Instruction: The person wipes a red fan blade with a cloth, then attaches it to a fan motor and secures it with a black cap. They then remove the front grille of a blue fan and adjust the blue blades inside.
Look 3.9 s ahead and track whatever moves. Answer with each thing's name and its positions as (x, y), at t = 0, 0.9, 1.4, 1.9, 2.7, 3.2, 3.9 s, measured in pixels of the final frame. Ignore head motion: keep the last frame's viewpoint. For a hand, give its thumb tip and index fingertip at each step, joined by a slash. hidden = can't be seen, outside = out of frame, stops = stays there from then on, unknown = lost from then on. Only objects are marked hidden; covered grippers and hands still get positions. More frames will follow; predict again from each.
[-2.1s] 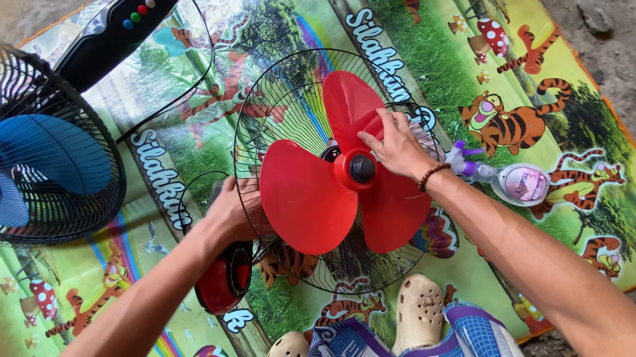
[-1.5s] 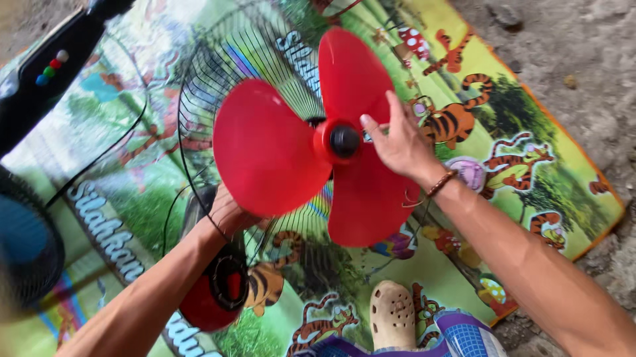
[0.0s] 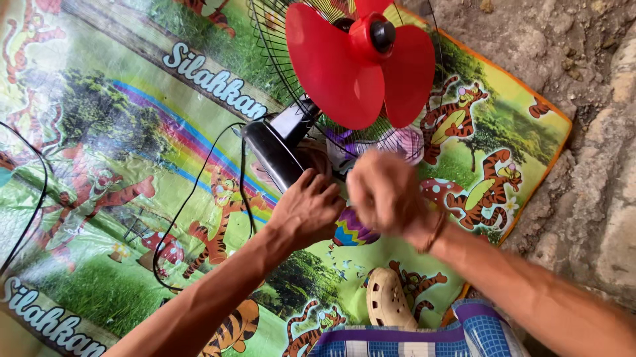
red-bladed desk fan: (343, 74) (369, 90) (251, 172) stops
blue-bladed black stand fan: outside outside outside outside outside outside (19, 281)
pale pink cloth: (313, 159) (340, 199) (255, 271) (98, 292) (104, 323) outside outside
spray bottle with purple nozzle: (390, 144) (425, 187) (317, 266) (208, 210) (236, 200) stops
left hand: (329, 223)/(330, 207) (314, 214)/(322, 203) (295, 235)/(292, 202) (180, 303)/(177, 290) outside outside outside
right hand: (351, 178)/(362, 169) (348, 221)/(348, 203) (273, 235)/(263, 248) (148, 297)/(132, 283) (169, 336)/(159, 336) outside (14, 354)/(48, 306)

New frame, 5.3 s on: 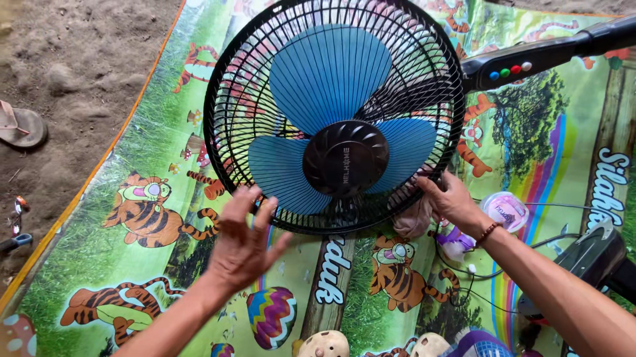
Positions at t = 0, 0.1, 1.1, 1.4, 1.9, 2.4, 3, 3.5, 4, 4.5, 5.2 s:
blue-bladed black stand fan: (343, 124) (341, 120) (324, 100) (322, 98) (328, 99) (352, 127) (341, 170) (290, 155) (242, 151) (219, 158) (226, 137)
small black-handled screwdriver: hidden hidden (424, 145) (445, 151) (463, 142) hidden hidden hidden hidden (454, 142) (460, 111)
left hand: (287, 235)/(271, 202) (264, 209)/(211, 174) (215, 180)/(235, 205) (272, 186)/(260, 156) (184, 161)/(207, 157) (192, 114)/(205, 128) (296, 106)/(258, 53) (270, 54)/(245, 29) (406, 133)/(401, 88) (424, 114)/(410, 99) (426, 69)/(416, 68)
right hand: (421, 180)/(422, 183) (420, 178)/(423, 183) (432, 114)/(425, 122) (462, 97)/(432, 112) (462, 89)/(436, 110) (485, 157)/(459, 141) (482, 182)/(470, 178) (400, 201)/(417, 168) (398, 204)/(404, 163) (438, 151)/(426, 140) (436, 126)/(435, 117)

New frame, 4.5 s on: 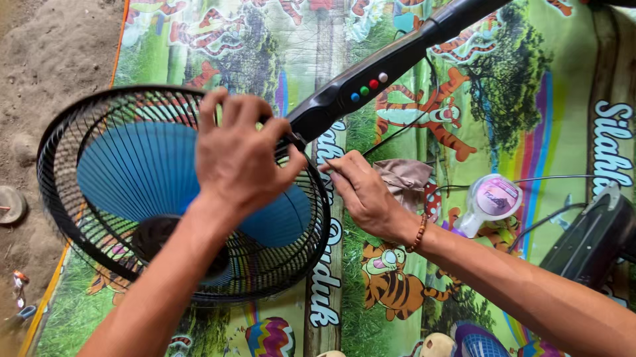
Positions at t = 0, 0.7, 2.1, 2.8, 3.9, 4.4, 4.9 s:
blue-bladed black stand fan: (194, 193) (187, 169) (181, 163) (179, 165) (186, 188) (190, 192) (181, 263)
small black-handled screwdriver: (328, 173) (316, 143) (305, 126) hidden hidden (352, 203) (347, 192)
left hand: (294, 145)/(279, 132) (278, 100)/(273, 99) (287, 99)/(283, 92) (302, 111)/(278, 106) (298, 79)/(275, 98) (261, 242)/(267, 196) (303, 276)/(290, 239)
right hand: (335, 177)/(324, 166) (318, 154)/(320, 143) (313, 150)/(305, 145) (390, 51)/(392, 74) (379, 201)/(402, 196) (360, 205)/(365, 180) (360, 270)/(379, 235)

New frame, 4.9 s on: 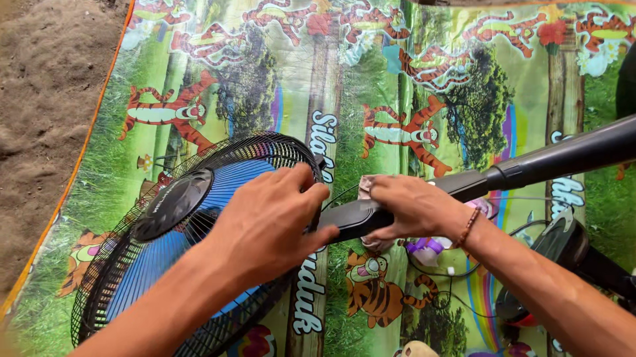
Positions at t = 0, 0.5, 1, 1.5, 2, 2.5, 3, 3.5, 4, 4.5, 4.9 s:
blue-bladed black stand fan: (204, 238) (215, 219) (212, 220) (213, 222) (209, 220) (213, 223) stops
small black-handled screwdriver: (352, 164) (348, 150) (346, 147) (344, 148) (333, 144) (344, 146) (345, 153) (339, 156) (339, 156) (336, 153) (345, 164)
left hand: (331, 233)/(313, 203) (314, 129)/(322, 131) (316, 127)/(328, 131) (319, 128)/(330, 133) (321, 124)/(331, 131) (321, 124)/(333, 132) (321, 126)/(331, 133) (321, 128)/(331, 135) stops
right hand: (369, 235)/(382, 203) (352, 161)/(350, 149) (347, 157)/(348, 150) (347, 155)/(346, 150) (347, 162)/(344, 148) (343, 152)/(357, 146) (337, 159)/(339, 151) (335, 165)/(343, 152) (348, 177)/(338, 154) (350, 178)/(331, 157) (338, 170)/(334, 146)

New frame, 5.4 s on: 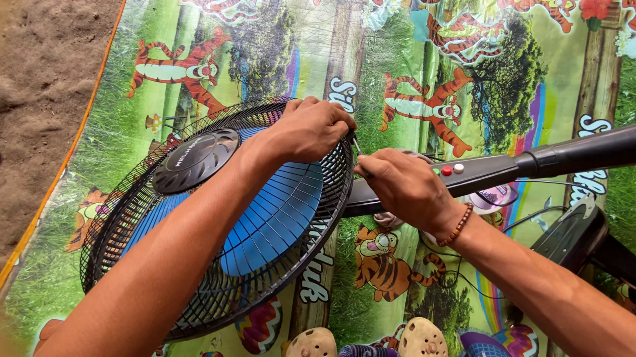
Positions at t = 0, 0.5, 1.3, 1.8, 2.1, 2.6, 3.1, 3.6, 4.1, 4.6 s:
blue-bladed black stand fan: (223, 214) (223, 214) (223, 210) (227, 218) (253, 212) (240, 218) (230, 209) stops
small black-handled screwdriver: (359, 152) (361, 151) hidden hidden hidden (353, 240) (382, 148) (376, 154) (366, 148) (366, 151)
left hand: (344, 124)/(354, 128) (346, 123)/(354, 129) (345, 123)/(353, 128) (348, 126)/(347, 119) (387, 189)/(380, 158) (363, 152)/(351, 135) (343, 115)/(349, 119) (346, 123)/(354, 122) (348, 122)/(356, 126) (350, 123)/(357, 126)
right hand: (361, 176)/(361, 160) (364, 178)/(358, 153) (381, 152)/(375, 135) (380, 235)/(381, 249) (359, 211)/(359, 200) (360, 256)/(343, 243) (378, 155)/(381, 140) (371, 162)/(375, 148) (371, 171)/(362, 152) (366, 170)/(363, 139)

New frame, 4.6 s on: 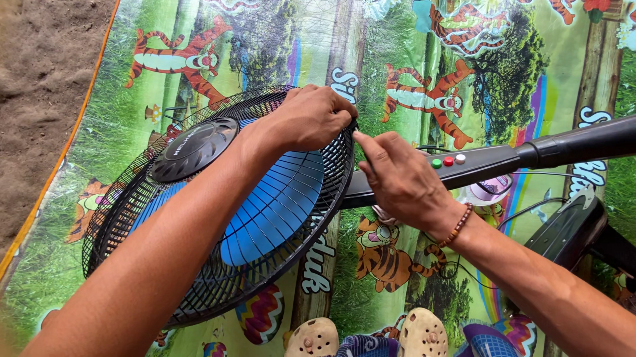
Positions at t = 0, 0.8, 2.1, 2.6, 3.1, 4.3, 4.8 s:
left hand: (346, 115)/(354, 118) (346, 113)/(354, 116) (344, 114)/(353, 116) (344, 112)/(353, 115) (343, 114)/(351, 116) (341, 119)/(349, 115) (352, 149)/(338, 128)
right hand: (362, 165)/(359, 131) (372, 168)/(360, 150) (377, 177)/(360, 164) (361, 168)/(368, 151) (365, 175)/(357, 158) (359, 162)/(363, 147) (380, 153)/(378, 140)

